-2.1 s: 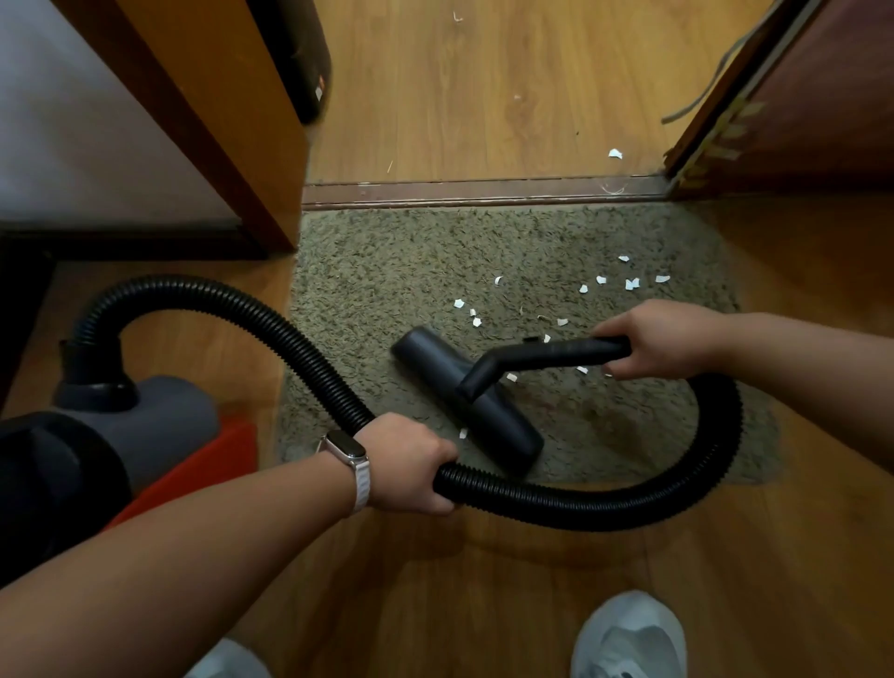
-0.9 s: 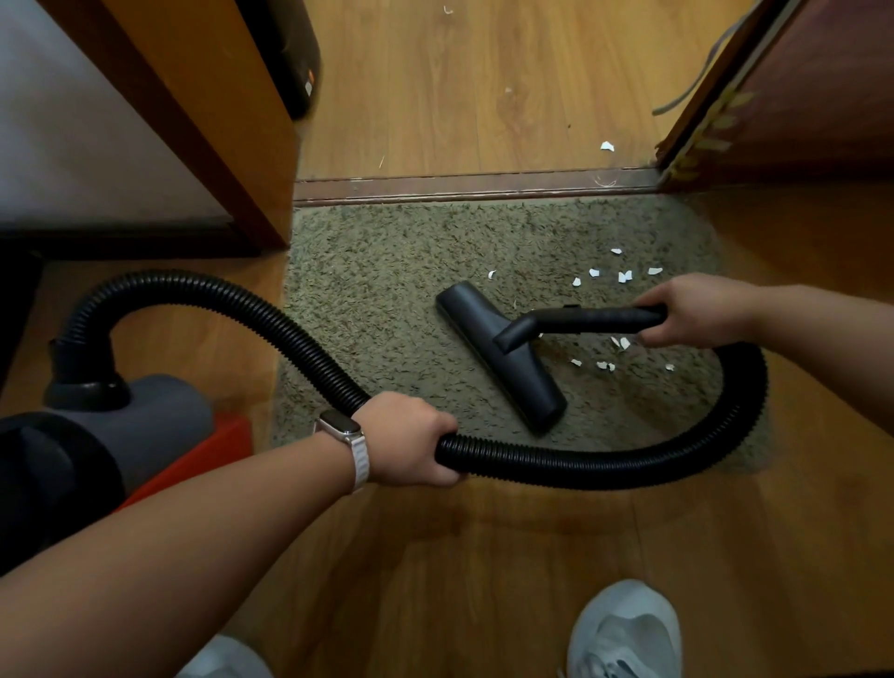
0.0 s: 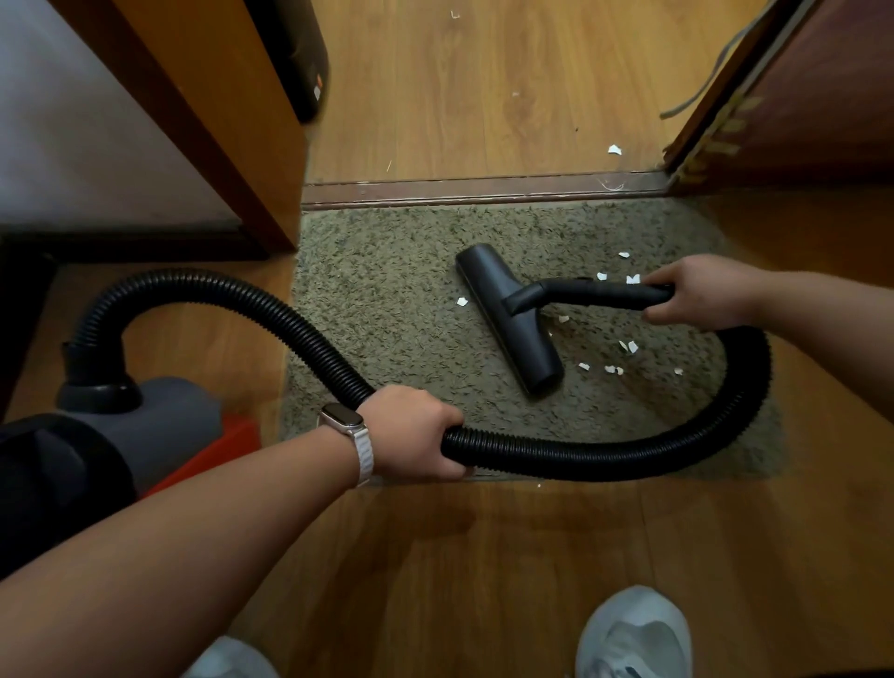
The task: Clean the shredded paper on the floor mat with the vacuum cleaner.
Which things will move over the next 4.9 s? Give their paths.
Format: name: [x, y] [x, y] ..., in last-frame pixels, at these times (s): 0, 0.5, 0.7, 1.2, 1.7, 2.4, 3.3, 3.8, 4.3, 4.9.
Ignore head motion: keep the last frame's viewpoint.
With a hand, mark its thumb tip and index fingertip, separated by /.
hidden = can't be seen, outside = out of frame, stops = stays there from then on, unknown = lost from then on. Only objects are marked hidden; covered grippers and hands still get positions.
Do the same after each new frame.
black vacuum hose with floor nozzle: [517, 454] [504, 464] [502, 451] [522, 426] [538, 455] [565, 450] [571, 461] [584, 451] [584, 438] [581, 446]
left hand: [470, 461]/[438, 437] [457, 457]/[429, 434] [456, 444]/[433, 421] [474, 418]/[449, 399] [493, 436]/[477, 410] [544, 457]/[488, 425] [545, 460]/[498, 416] [554, 456]/[505, 415] stops
right hand: [645, 317]/[647, 310] [573, 308]/[589, 306] [580, 305]/[597, 302] [644, 311]/[655, 308] [651, 338]/[663, 337] [674, 347]/[681, 345] [651, 363]/[662, 358] [710, 345]/[709, 340] [726, 329]/[734, 328] [707, 342]/[709, 339]

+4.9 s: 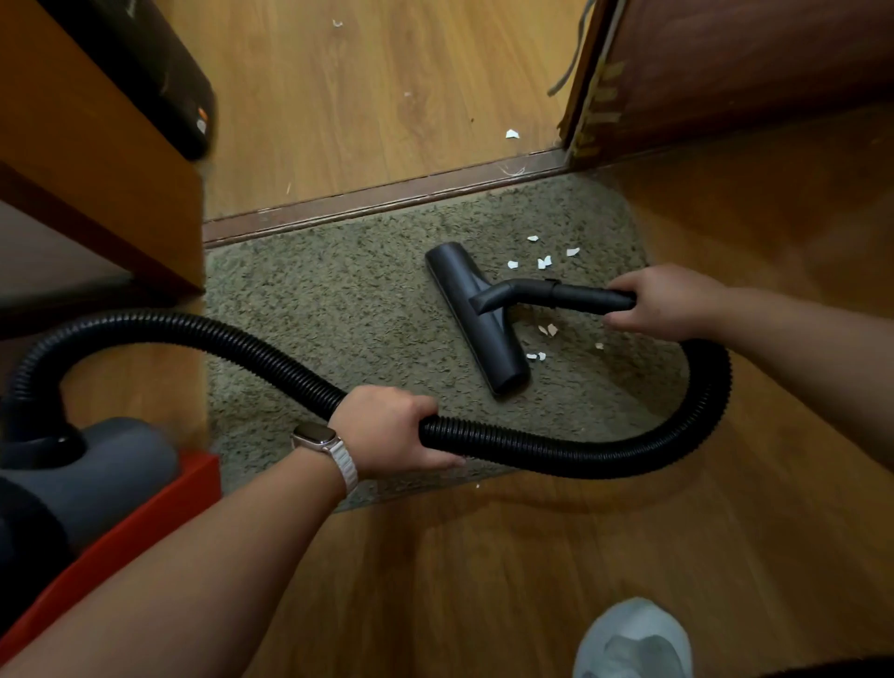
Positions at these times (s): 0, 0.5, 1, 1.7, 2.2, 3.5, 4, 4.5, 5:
black vacuum hose with floor nozzle: [496, 443] [527, 442] [515, 454] [538, 434] [533, 450] [539, 445] [569, 428] [562, 447] [553, 452]
left hand: [465, 456]/[415, 426] [492, 448]/[441, 421] [487, 459]/[437, 429] [522, 448]/[467, 421] [518, 464]/[463, 435] [518, 456]/[469, 419] [552, 441]/[499, 410] [542, 461]/[491, 421] [533, 462]/[487, 421]
right hand: [605, 316]/[608, 312] [648, 338]/[656, 334] [653, 355]/[639, 336] [709, 348]/[704, 342] [692, 349]/[692, 344] [692, 347]/[685, 338] [779, 361]/[771, 340] [737, 354]/[724, 336] [704, 358]/[698, 348]

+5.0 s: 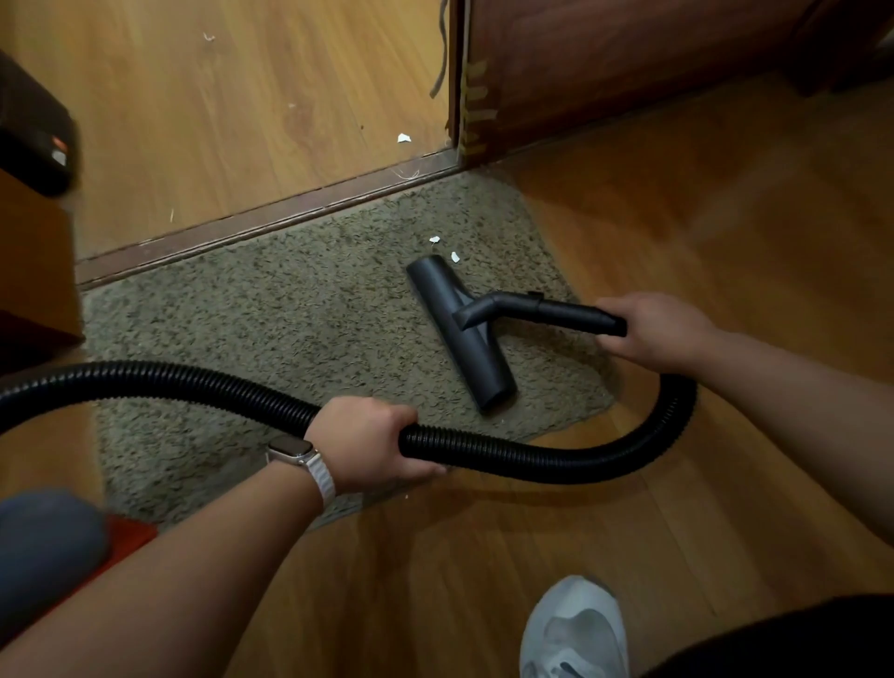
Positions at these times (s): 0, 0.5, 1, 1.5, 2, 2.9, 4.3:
black vacuum hose with floor nozzle: [468, 450] [462, 442] [458, 415] [444, 421] [446, 413] [418, 459] [313, 507]
left hand: [445, 464]/[399, 430] [446, 453]/[398, 424] [439, 428]/[388, 407] [428, 429]/[380, 407] [434, 424]/[379, 408] [389, 480]/[357, 438] [225, 518]/[210, 482]
right hand: [598, 335]/[592, 327] [600, 325]/[592, 316] [599, 270]/[596, 260] [540, 276]/[531, 269] [583, 267]/[575, 261] [514, 300]/[515, 297] [362, 370]/[367, 347]

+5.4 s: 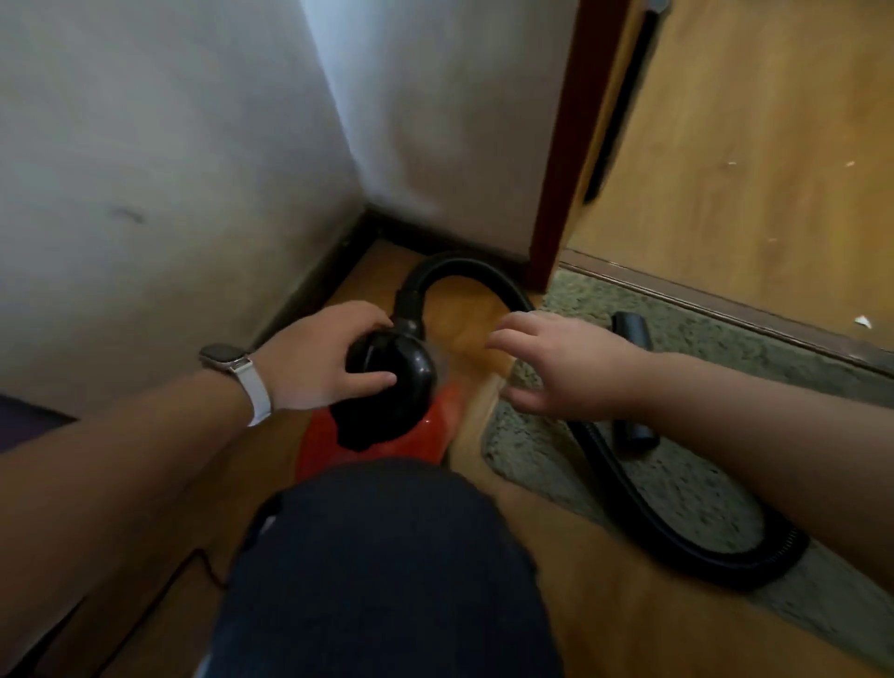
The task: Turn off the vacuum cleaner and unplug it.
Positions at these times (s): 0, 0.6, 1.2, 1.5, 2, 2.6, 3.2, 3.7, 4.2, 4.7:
black power cord with plug: [189, 562] [189, 562] [189, 562] [189, 562] [189, 562] [189, 562] [189, 562] [189, 562] outside outside
left hand: [398, 373]/[397, 323] [352, 476]/[336, 378] [334, 457]/[325, 365] [339, 453]/[329, 362] [330, 415]/[329, 353] [49, 348]/[75, 317] unknown
right hand: [497, 393]/[478, 338] [359, 431]/[351, 390] [326, 405]/[352, 375] [337, 407]/[356, 373] [356, 367]/[346, 334] [266, 208]/[255, 181] unknown

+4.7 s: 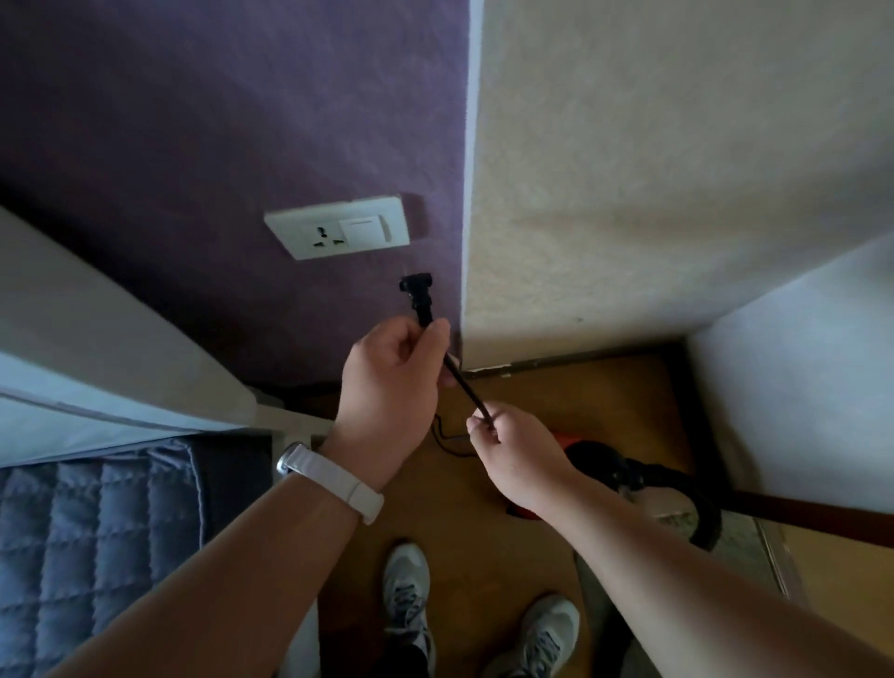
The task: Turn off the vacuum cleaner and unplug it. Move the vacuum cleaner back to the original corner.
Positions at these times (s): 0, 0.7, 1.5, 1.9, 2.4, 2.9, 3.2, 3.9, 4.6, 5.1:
red and black vacuum cleaner body: [587, 468] [587, 468] [587, 468] [587, 468] [587, 468] [587, 468] [587, 468] [562, 471] [578, 477] [647, 512]
black vacuum hose with floor nozzle: [705, 520] [705, 520] [705, 520] [705, 520] [705, 520] [705, 520] [705, 520] [720, 600] [777, 644] outside
black power cord with plug: [454, 370] [577, 473] [583, 426] [587, 492] [577, 502] [601, 442] [589, 458] [575, 461] [601, 447] [678, 443]
left hand: [437, 317]/[445, 353] [663, 475]/[657, 459] [641, 455]/[621, 458] [676, 525]/[651, 523] [625, 496]/[593, 493] [604, 487]/[586, 470] [606, 490]/[595, 463] [605, 480]/[593, 472] [627, 481]/[616, 476] [733, 510]/[718, 513]
right hand: [469, 414]/[468, 428] [678, 508]/[690, 531] [727, 501]/[714, 517] [762, 495]/[755, 509] [763, 525]/[748, 529] [682, 513]/[674, 509] [687, 544]/[681, 542] [641, 583]/[662, 592] [668, 600]/[680, 603] outside/[864, 677]

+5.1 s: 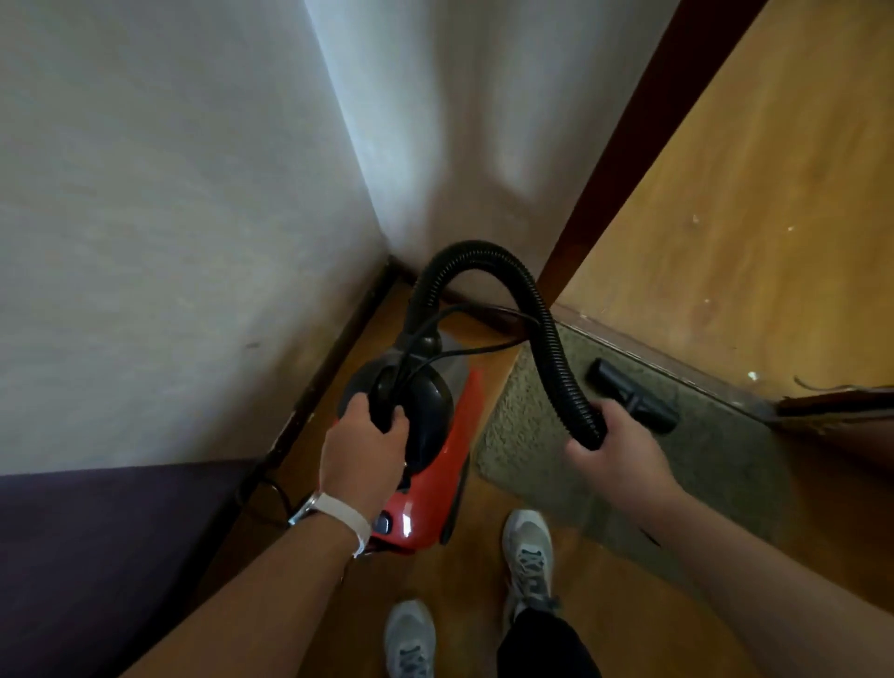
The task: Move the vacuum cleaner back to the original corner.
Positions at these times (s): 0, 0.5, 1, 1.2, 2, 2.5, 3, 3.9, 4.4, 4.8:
red and black vacuum cleaner body: [412, 440] [440, 516] hidden hidden hidden hidden hidden hidden hidden hidden
black vacuum hose with floor nozzle: [587, 426] outside hidden hidden hidden hidden hidden hidden hidden hidden
black power cord with plug: [468, 330] [832, 240] hidden hidden hidden hidden hidden hidden hidden hidden
left hand: [398, 404]/[390, 417] [453, 522]/[400, 577] unknown
right hand: [565, 440]/[579, 403] outside unknown

